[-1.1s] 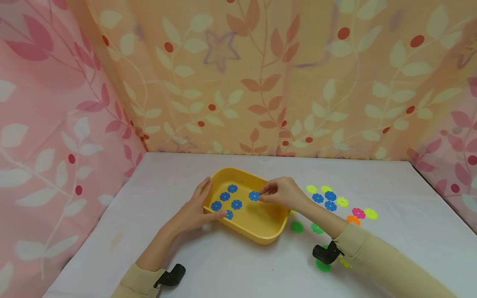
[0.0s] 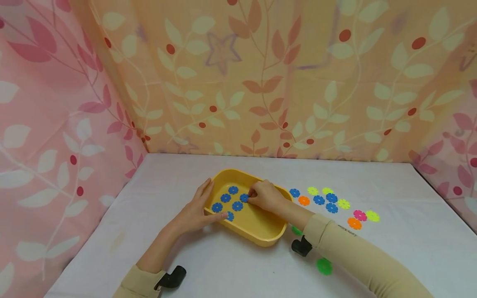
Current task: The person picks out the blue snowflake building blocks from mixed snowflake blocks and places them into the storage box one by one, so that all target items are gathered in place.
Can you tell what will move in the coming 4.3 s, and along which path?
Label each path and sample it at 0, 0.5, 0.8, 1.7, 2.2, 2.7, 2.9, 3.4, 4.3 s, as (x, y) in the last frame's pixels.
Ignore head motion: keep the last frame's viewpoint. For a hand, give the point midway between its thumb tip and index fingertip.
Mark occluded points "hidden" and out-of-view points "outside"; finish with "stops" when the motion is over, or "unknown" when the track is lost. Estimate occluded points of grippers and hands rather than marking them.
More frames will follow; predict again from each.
blue snowflake block: (294, 193) (294, 193) (294, 193) (294, 193) (294, 193) (295, 193) (295, 193) (296, 192) (270, 186)
right hand: (247, 200) (251, 194) (268, 188) (308, 192) (300, 193) (299, 193) (299, 193) (300, 194) (275, 188)

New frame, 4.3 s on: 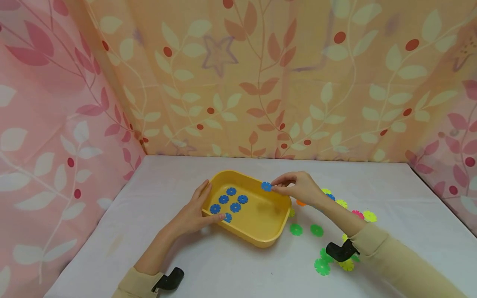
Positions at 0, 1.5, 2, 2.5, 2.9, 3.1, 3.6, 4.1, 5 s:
blue snowflake block: (267, 187) (241, 226) stops
blue snowflake block: (329, 210) (329, 210) (329, 210) (329, 210) (329, 210) (329, 210) (330, 208) (329, 209) (297, 192)
right hand: (272, 189) (242, 221) (265, 203) (305, 196) (329, 204) (335, 209) (335, 213) (335, 213) (303, 195)

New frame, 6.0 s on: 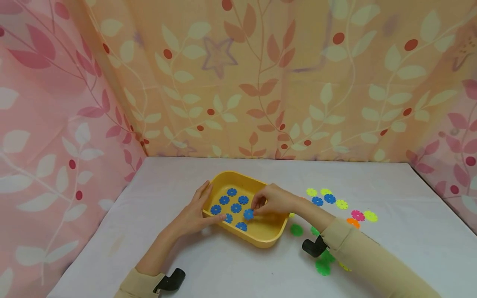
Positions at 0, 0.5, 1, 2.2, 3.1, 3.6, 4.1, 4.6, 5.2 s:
blue snowflake block: (317, 201) (317, 201) (317, 201) (317, 201) (317, 201) (317, 202) (307, 193) (274, 194) (255, 206)
right hand: (252, 214) (252, 216) (257, 204) (324, 198) (322, 205) (322, 206) (312, 197) (279, 198) (258, 209)

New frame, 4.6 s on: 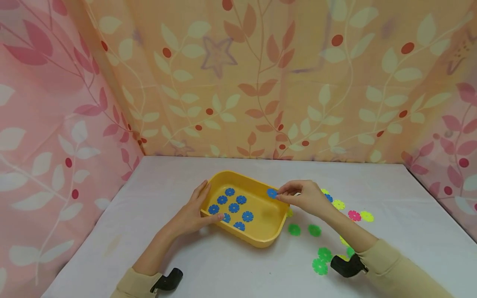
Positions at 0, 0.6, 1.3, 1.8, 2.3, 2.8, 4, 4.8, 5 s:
blue snowflake block: (273, 194) (254, 206) stops
blue snowflake block: (329, 198) (329, 198) (329, 198) (329, 198) (329, 198) (329, 198) (327, 198) (314, 191) (300, 191)
right hand: (277, 198) (256, 208) (257, 206) (281, 194) (319, 191) (335, 198) (332, 202) (320, 195) (304, 194)

